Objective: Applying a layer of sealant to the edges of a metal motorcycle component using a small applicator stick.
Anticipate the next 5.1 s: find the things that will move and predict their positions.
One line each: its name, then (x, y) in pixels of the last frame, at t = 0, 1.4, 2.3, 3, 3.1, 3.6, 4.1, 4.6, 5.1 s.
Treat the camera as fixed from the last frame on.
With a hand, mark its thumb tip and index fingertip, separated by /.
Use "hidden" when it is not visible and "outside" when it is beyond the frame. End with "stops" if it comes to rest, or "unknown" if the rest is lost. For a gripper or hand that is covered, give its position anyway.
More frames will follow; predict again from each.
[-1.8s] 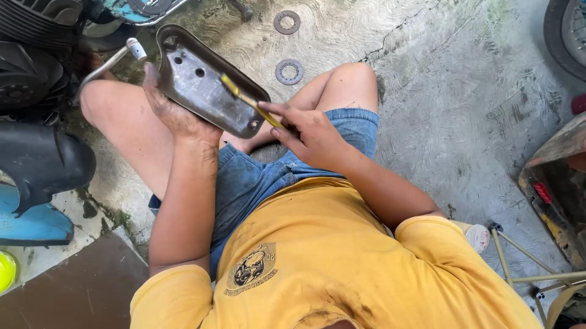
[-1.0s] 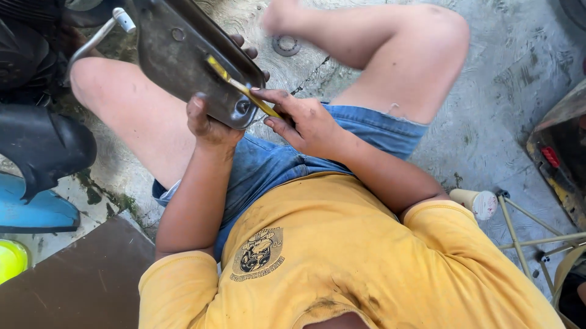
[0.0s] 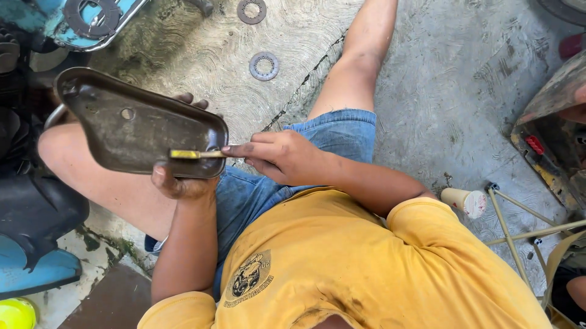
dark metal cover: (144, 126) (130, 98) (141, 113) (136, 120) (137, 120) (153, 117) (166, 114) (147, 123) (138, 107)
small yellow brush: (215, 154) (191, 144) (191, 131) (184, 135) (183, 124) (197, 141) (216, 134) (197, 141) (176, 131)
left hand: (159, 165)/(153, 102) (149, 153)/(146, 106) (144, 155)/(142, 112) (172, 156)/(135, 126) (178, 155)/(134, 130) (176, 143)/(132, 110) (184, 139)/(152, 89) (142, 146)/(132, 109) (103, 137)/(121, 102)
right hand: (247, 157)/(227, 152) (229, 144)/(204, 137) (219, 138)/(198, 133) (215, 144)/(191, 135) (213, 138)/(190, 125) (230, 141)/(203, 135) (244, 129)/(227, 127) (229, 141)/(204, 133) (212, 137)/(183, 127)

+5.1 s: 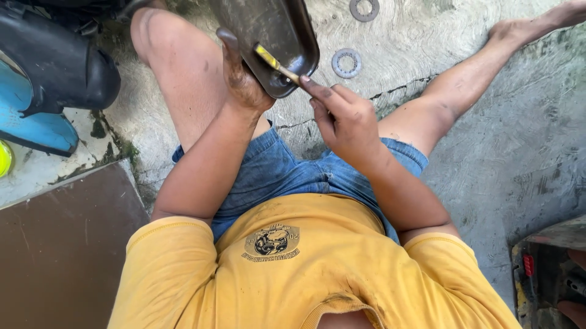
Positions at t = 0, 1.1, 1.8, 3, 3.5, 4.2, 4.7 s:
dark metal cover: (268, 33) (274, 31) (277, 39) (283, 48) (287, 51) (273, 48) (271, 45)
small yellow brush: (293, 77) (303, 67) (293, 54) (291, 92) (279, 82) (286, 63) (311, 67)
left hand: (222, 40)/(256, 19) (235, 54)/(273, 11) (221, 43)/(261, 12) (222, 42)/(279, 11) (227, 45)/(288, 16) (219, 48)/(258, 18) (215, 43)/(255, 11)
right hand: (316, 101)/(304, 77) (317, 86)/(307, 70) (313, 79)/(300, 57) (314, 115)/(301, 93) (301, 108)/(288, 84) (311, 89)/(297, 62) (330, 89)/(321, 66)

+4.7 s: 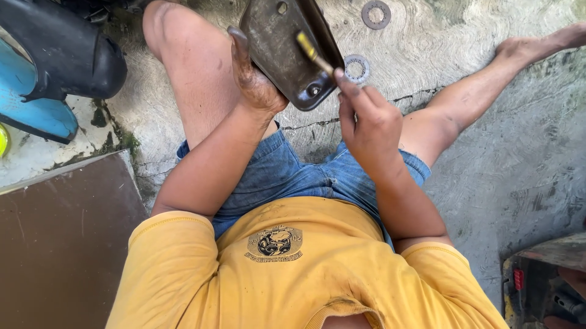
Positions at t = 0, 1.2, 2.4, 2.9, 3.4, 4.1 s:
dark metal cover: (290, 44) (297, 39) (304, 41) (296, 40) (305, 44) (305, 45)
small yellow brush: (330, 69) (308, 69) (309, 45) (314, 52) (316, 35) (331, 46)
left hand: (235, 37)/(278, 8) (262, 44)/(299, 12) (280, 46)/(302, 25) (266, 37)/(291, 16) (288, 43)/(293, 13) (285, 48)/(282, 15)
right hand: (346, 93)/(340, 69) (326, 99)/(321, 73) (327, 72)/(321, 48) (331, 79)/(322, 54) (331, 67)/(326, 43) (347, 81)/(341, 46)

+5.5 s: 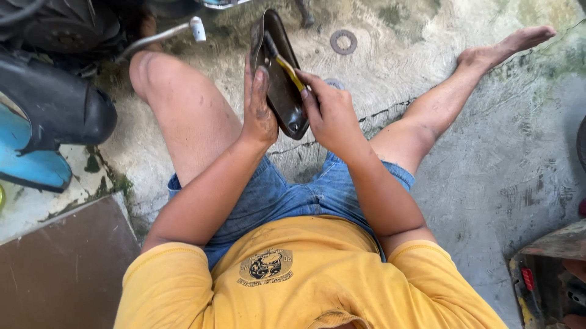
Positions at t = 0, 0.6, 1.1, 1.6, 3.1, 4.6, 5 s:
dark metal cover: (281, 75) (279, 75) (279, 76) (278, 74) (263, 74) (266, 77) (273, 79)
small yellow brush: (293, 75) (293, 74) (296, 69) (289, 88) (297, 95) (290, 103) (282, 116)
left hand: (274, 87)/(270, 67) (253, 73)/(261, 47) (254, 75)/(264, 47) (252, 74)/(273, 53) (226, 76)/(249, 49) (230, 77)/(252, 52) (234, 79)/(256, 61)
right hand: (308, 94)/(297, 72) (310, 102)/(301, 73) (313, 97)/(305, 70) (306, 110)/(297, 85) (315, 118)/(305, 97) (306, 123)/(297, 105) (303, 140)/(292, 118)

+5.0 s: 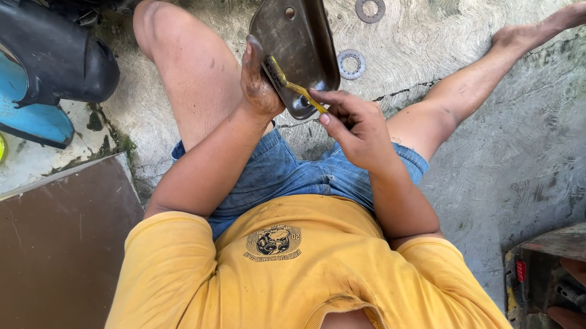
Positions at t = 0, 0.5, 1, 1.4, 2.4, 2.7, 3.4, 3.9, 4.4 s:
dark metal cover: (295, 48) (303, 53) (306, 55) (307, 53) (304, 52) (299, 51) (305, 45) stops
small yellow brush: (302, 91) (309, 89) (315, 62) (301, 72) (296, 69) (300, 71) (309, 59) (302, 63) (308, 59)
left hand: (252, 44)/(277, 25) (248, 51)/(290, 28) (251, 46)/(302, 25) (252, 44)/(296, 24) (257, 44)/(294, 15) (250, 42)/(293, 15) (287, 46)/(295, 24) (265, 43)/(293, 19) (272, 38)/(282, 5)
right hand: (322, 120)/(313, 95) (325, 122)/(321, 92) (333, 98)/(331, 69) (323, 103)/(316, 75) (315, 106)/(309, 75) (319, 101)/(311, 73) (330, 93)/(320, 63) (325, 95)/(312, 67) (324, 92)/(319, 65)

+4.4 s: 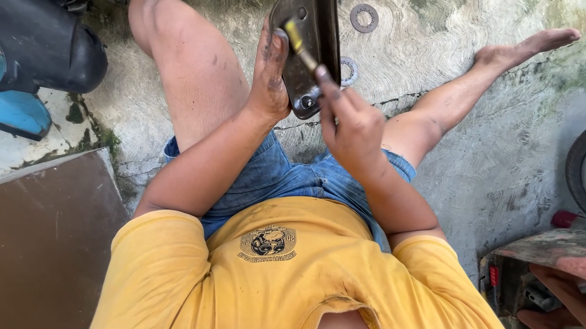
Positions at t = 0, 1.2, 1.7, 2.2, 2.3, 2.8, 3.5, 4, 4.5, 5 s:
dark metal cover: (308, 48) (305, 54) (305, 49) (316, 57) (320, 65) (320, 64) (321, 70) (314, 65) (318, 65) (312, 68)
small yellow brush: (311, 62) (322, 45) (298, 77) (304, 72) (305, 72) (292, 89) (292, 92) (295, 85) (303, 65) (307, 85)
left hand: (277, 39)/(288, 7) (264, 39)/(303, 22) (263, 49)/outside (269, 33)/(269, 1) (274, 51)/(279, 3) (287, 59)/(244, 29) (240, 42)/(284, 29) (255, 39)/(259, 10) (262, 27)/(277, 11) (255, 27)/(272, 15)
right hand: (326, 95)/(323, 69) (338, 80)/(335, 49) (315, 113)/(309, 81) (321, 112)/(317, 78) (320, 110)/(316, 80) (310, 128)/(305, 98) (318, 126)/(307, 97) (314, 115)/(303, 88) (322, 95)/(312, 67) (324, 110)/(316, 88)

